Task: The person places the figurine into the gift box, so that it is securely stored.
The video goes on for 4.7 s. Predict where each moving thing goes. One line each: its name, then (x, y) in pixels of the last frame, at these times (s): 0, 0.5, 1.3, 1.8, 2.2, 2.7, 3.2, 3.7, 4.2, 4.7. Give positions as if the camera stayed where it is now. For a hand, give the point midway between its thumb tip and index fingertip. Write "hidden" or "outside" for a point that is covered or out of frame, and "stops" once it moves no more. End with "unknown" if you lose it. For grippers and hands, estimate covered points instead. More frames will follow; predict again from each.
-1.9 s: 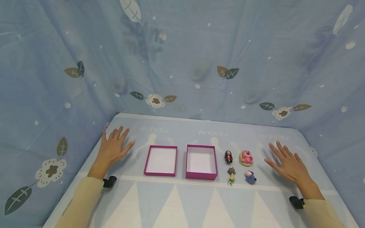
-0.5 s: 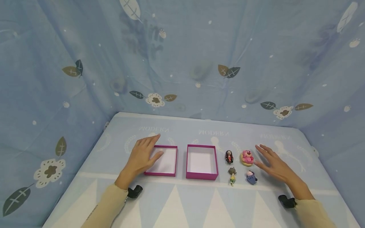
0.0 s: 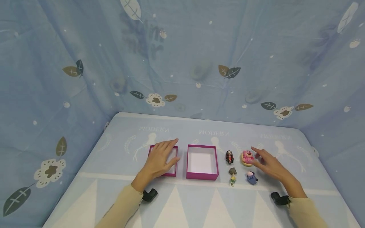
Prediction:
left hand: (177, 149) (185, 154) (190, 158) (191, 161) stops

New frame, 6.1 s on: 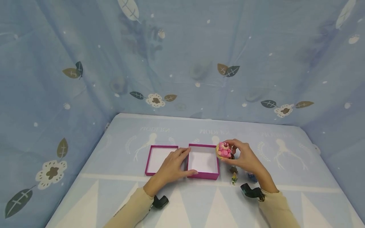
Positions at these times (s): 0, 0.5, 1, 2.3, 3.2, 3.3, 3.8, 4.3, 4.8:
pink bear figurine on yellow base: (224, 151) (213, 152) (210, 152) (208, 154) stops
right hand: (221, 153) (211, 154) (207, 154) (206, 155) stops

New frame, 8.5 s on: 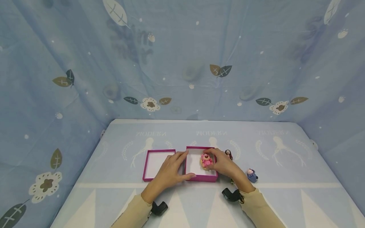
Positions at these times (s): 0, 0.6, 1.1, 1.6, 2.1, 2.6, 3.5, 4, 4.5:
right hand: (203, 161) (203, 161) (209, 155) (234, 155) (240, 163) (243, 173) (246, 177) (246, 174) (245, 173)

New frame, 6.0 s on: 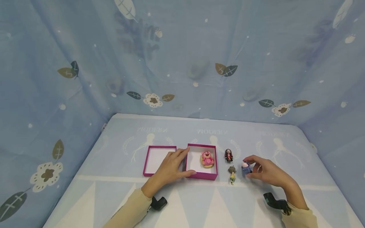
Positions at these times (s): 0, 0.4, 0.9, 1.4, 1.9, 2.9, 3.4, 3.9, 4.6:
small blue donkey figurine: (246, 168) (240, 162) (232, 160) (223, 157) (218, 156) (210, 156) (206, 159) (204, 163) (203, 166)
right hand: (243, 169) (237, 163) (230, 161) (221, 159) (215, 158) (208, 158) (206, 160) (203, 164) (203, 167)

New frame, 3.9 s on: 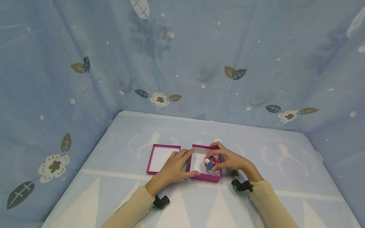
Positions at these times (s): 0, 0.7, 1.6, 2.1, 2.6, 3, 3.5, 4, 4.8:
small blue donkey figurine: (209, 164) (208, 167) (208, 169) (206, 169) (207, 170) (209, 171) stops
right hand: (208, 166) (207, 168) (206, 170) (204, 170) (206, 172) (208, 172) (209, 173) (208, 173) (208, 169)

